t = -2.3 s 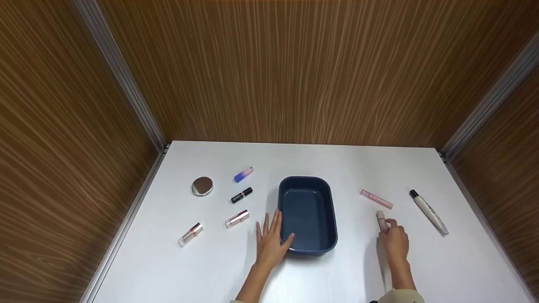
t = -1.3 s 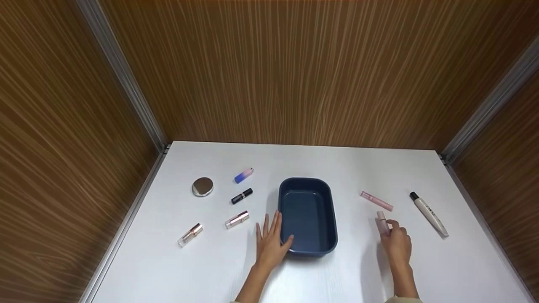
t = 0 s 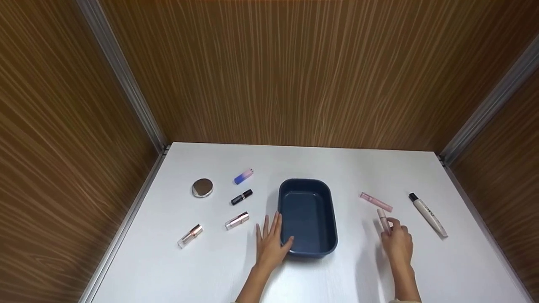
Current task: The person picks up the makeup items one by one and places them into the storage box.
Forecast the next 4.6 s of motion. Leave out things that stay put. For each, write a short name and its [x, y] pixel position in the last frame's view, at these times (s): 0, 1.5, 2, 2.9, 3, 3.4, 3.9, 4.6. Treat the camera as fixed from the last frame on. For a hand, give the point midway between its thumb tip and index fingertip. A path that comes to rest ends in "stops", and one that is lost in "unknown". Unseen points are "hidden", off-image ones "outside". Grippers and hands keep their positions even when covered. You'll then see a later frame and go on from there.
mauve lip gloss with pale pink cap: [385, 223] [382, 217] [376, 217] [367, 215] [365, 215] [358, 215] stops
right hand: [391, 224] [389, 219] [383, 219] [374, 217] [372, 216] [366, 216] stops

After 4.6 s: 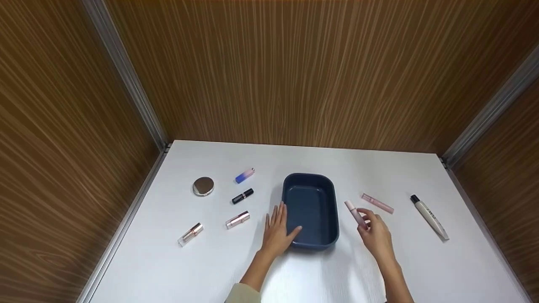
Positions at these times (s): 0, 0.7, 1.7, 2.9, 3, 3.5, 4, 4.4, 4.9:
mauve lip gloss with pale pink cap: [356, 215] [350, 215] [338, 216] [325, 223] [324, 222] [319, 225] [312, 229] [311, 233] [311, 240]
right hand: [364, 216] [358, 216] [346, 217] [335, 223] [335, 223] [328, 223] [321, 226] [321, 226] [326, 223]

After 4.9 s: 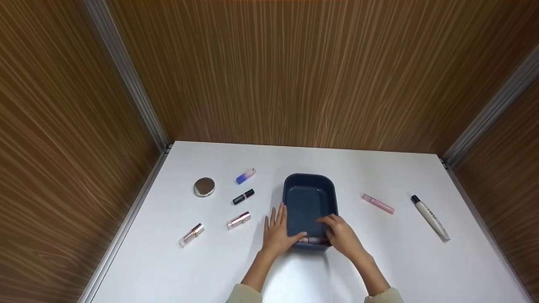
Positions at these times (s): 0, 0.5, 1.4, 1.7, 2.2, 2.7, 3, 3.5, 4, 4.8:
mauve lip gloss with pale pink cap: [312, 240] [312, 229] stops
right hand: [327, 224] [332, 218] [354, 208] [361, 206] [372, 201] [380, 204] [384, 205] [389, 202] [390, 206] [388, 207]

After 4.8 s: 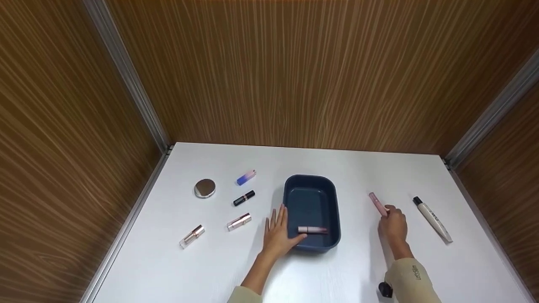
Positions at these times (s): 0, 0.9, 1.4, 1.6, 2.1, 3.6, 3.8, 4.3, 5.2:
slim pink lip gloss tube: [379, 205] [380, 209] [378, 208] [378, 208] [375, 208] [371, 211] [371, 211] [369, 212] [366, 212]
right hand: [389, 209] [388, 212] [386, 211] [386, 210] [383, 211] [381, 215] [381, 215] [379, 215] [376, 216]

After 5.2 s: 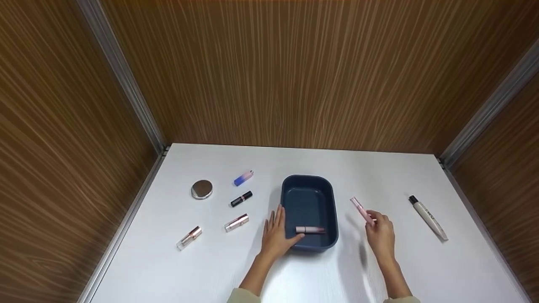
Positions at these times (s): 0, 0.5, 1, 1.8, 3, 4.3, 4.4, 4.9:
slim pink lip gloss tube: [363, 211] [361, 211] [358, 210] [349, 212] [329, 217] [315, 218] stops
right hand: [373, 216] [371, 214] [367, 214] [358, 215] [340, 220] [326, 218] stops

